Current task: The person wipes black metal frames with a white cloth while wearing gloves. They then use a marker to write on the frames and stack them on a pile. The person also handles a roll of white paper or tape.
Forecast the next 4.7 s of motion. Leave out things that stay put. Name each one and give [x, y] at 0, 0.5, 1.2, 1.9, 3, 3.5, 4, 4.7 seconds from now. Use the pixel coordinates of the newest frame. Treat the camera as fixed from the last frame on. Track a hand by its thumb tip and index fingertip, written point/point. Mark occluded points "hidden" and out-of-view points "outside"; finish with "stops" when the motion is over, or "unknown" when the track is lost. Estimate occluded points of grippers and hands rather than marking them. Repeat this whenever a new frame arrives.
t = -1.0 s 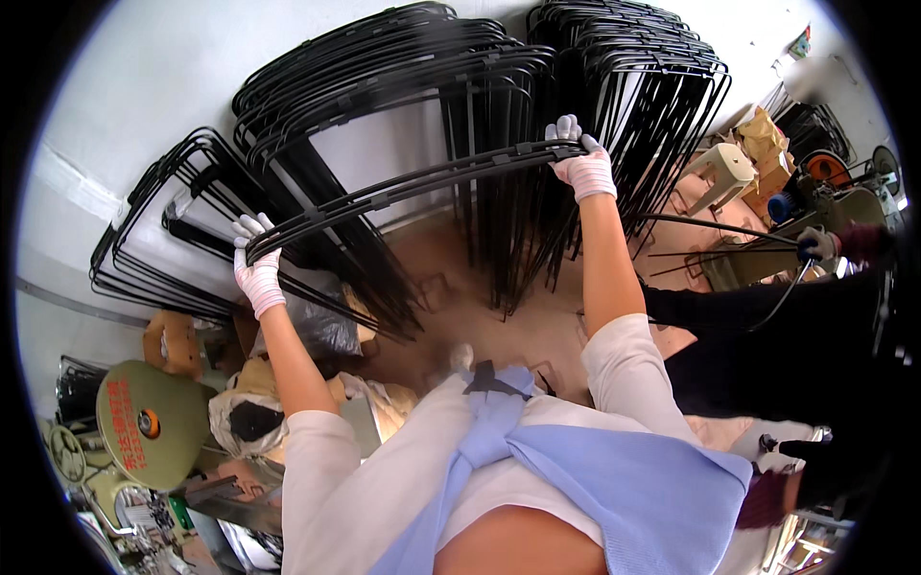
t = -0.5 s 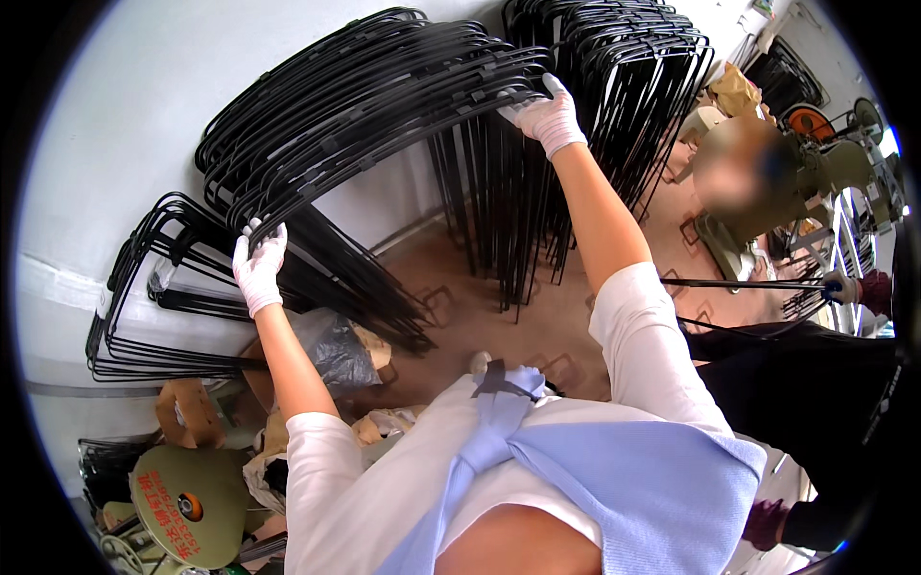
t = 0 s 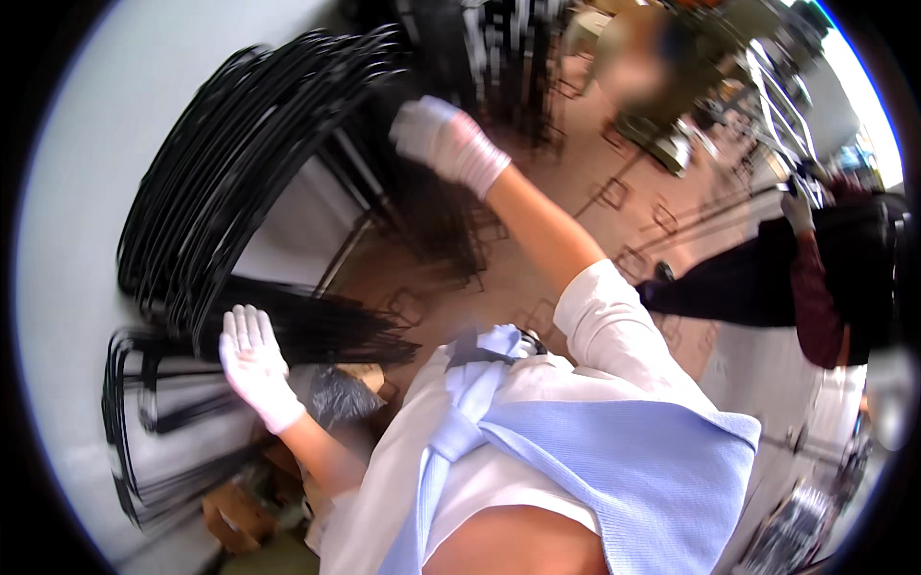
left hand: [223, 334]/[229, 311] [486, 256]/[498, 250] [717, 384]/[715, 382] [767, 450]/[763, 454] [759, 492]/[754, 493] [748, 543]/[745, 549] outside outside
right hand: [443, 104]/[431, 96] [614, 404]/[612, 408] [752, 456]/[744, 457] [823, 474]/[824, 478] [735, 518]/[730, 516] [719, 559]/[714, 560] outside outside

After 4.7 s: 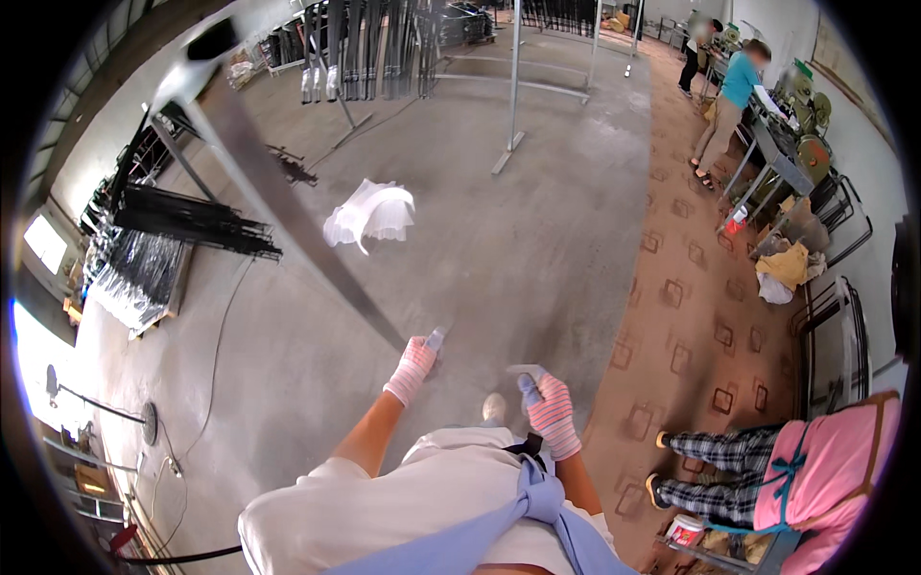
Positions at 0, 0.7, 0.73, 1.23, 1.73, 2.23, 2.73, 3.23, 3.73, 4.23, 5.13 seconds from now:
white foam wrapping strip: [380, 204] [380, 204] [380, 204] [380, 204] [380, 204] [380, 204] [367, 211] [381, 201] [369, 132] [326, 140] [279, 113]
left hand: [442, 325]/[436, 355] [527, 195]/[529, 195] [521, 189]/[523, 189] [419, 189]/[419, 191] [374, 136]/[378, 137] [384, 165]/[384, 168] [387, 156]/[391, 159] [383, 149]/[383, 155] [358, 128]/[358, 134] [324, 110]/[322, 112] [252, 103]/[251, 96]
right hand: [523, 380]/[519, 373] [647, 223]/[636, 232] [640, 206]/[630, 214] [454, 143]/[451, 149] [409, 116]/[411, 122] [386, 151]/[389, 156] [395, 191]/[395, 195] [385, 181]/[388, 183] [381, 116]/[374, 117] [347, 87]/[340, 88] [281, 75]/[275, 77]

